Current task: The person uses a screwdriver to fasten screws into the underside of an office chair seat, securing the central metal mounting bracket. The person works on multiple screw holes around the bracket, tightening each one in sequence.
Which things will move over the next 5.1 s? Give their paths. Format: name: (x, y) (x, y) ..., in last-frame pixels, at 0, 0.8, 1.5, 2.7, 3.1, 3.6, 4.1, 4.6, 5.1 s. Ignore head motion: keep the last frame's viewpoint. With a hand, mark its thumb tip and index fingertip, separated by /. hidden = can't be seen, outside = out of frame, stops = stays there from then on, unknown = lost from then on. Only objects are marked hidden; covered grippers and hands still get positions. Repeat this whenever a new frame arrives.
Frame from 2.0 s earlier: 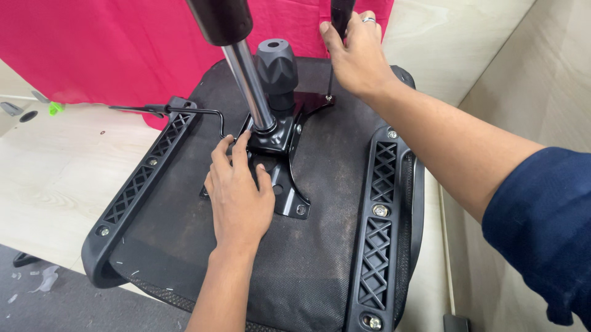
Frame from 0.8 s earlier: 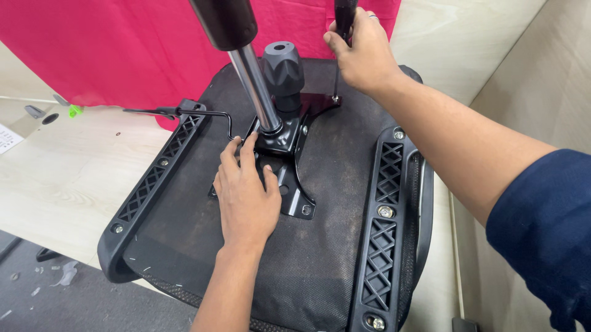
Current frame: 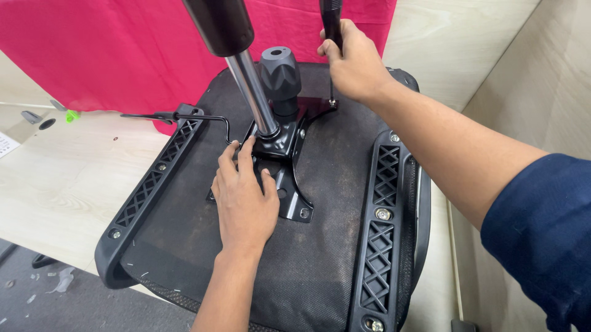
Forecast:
black-handled screwdriver: (332, 28) (345, 26) (335, 25) (347, 30) (333, 32) (343, 34) (346, 34) (341, 33) (330, 35)
left hand: (265, 172)/(247, 139) (266, 174)/(246, 139) (264, 175)/(243, 138) (262, 176)/(241, 143) (271, 179)/(227, 167) stops
right hand: (325, 41)/(324, 34) (332, 40)/(342, 42) (331, 39)/(327, 30) (322, 47)/(339, 48) (323, 49)/(330, 39) (330, 49)/(340, 44) (328, 46)/(336, 43) (323, 46)/(333, 45) (322, 55)/(321, 44)

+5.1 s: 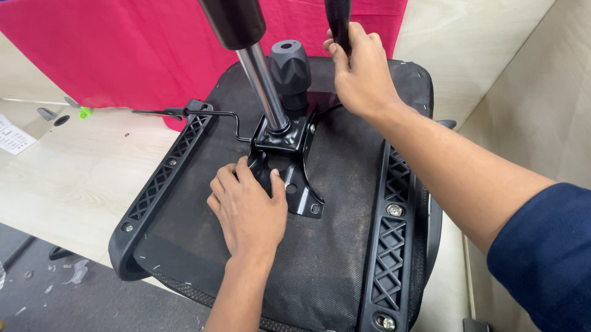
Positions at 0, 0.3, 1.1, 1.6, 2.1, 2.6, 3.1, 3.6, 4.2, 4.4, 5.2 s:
black-handled screwdriver: (341, 28) (348, 23) (344, 20) (347, 16) (350, 16) (347, 15) (342, 13) (353, 18) (362, 16) (355, 17) (356, 14)
right hand: (333, 48)/(332, 37) (334, 39)/(341, 35) (335, 39)/(342, 25) (342, 32)/(347, 13) (343, 33)/(354, 19) (339, 40)/(353, 22) (334, 38)/(343, 22) (328, 40)/(338, 41) (342, 34)/(352, 34) (344, 33)/(356, 19) (346, 24)/outside

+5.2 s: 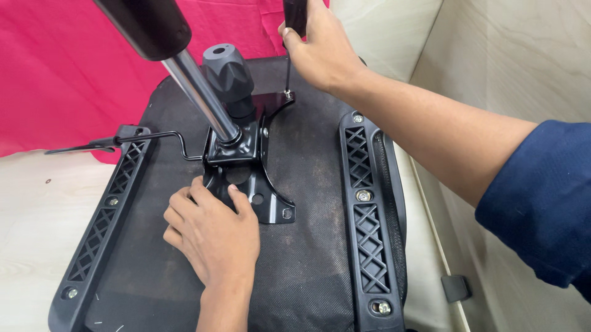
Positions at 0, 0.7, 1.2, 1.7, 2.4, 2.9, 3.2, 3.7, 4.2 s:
black-handled screwdriver: (295, 18) (292, 20) (280, 22) (288, 20) (279, 18) (296, 21) (291, 21) (288, 21) (291, 25)
right hand: (287, 29)/outside (283, 28)/(295, 28) (274, 36)/(289, 25) (273, 28)/(284, 4) (277, 33)/(280, 21) (289, 38)/(287, 35) (273, 35)/(284, 37) (282, 41)/(279, 40) (282, 43)/(288, 30)

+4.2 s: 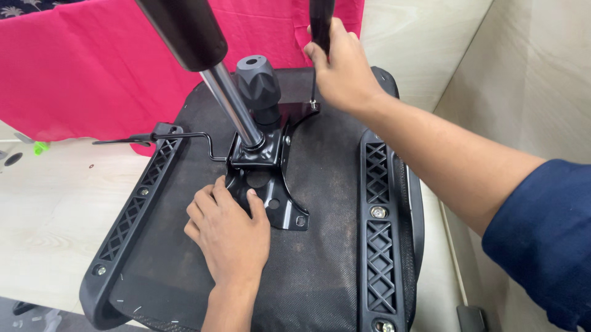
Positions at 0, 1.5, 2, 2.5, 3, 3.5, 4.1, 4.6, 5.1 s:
black-handled screwdriver: (320, 30) (336, 48) (331, 46) (324, 44) (320, 39) (326, 37) (324, 40) (313, 40) (325, 42)
right hand: (309, 47)/(317, 34) (322, 40)/(330, 33) (318, 45)/(321, 41) (316, 49)/(332, 48) (311, 47)/(317, 42) (323, 42)/(321, 37) (314, 40)/(320, 33) (303, 44)/(320, 41) (311, 40)/(326, 36)

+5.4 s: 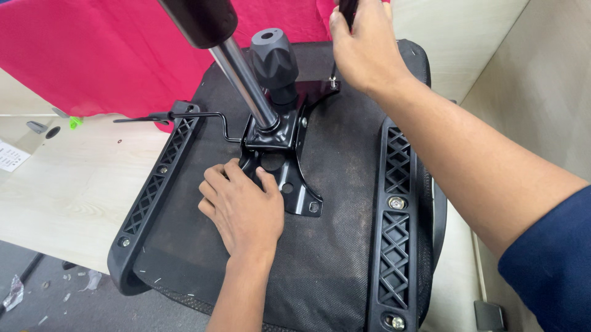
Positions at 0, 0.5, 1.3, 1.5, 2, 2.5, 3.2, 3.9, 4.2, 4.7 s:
black-handled screwdriver: (347, 11) (337, 6) (354, 8) (352, 7) (345, 25) (342, 21) (346, 8) (337, 0) (329, 38) (331, 63)
right hand: (336, 13)/outside (332, 16)/(334, 3) (342, 8)/(347, 5) (335, 4)/(346, 7) outside/(348, 7) outside outside outside outside (323, 7)/(327, 23)

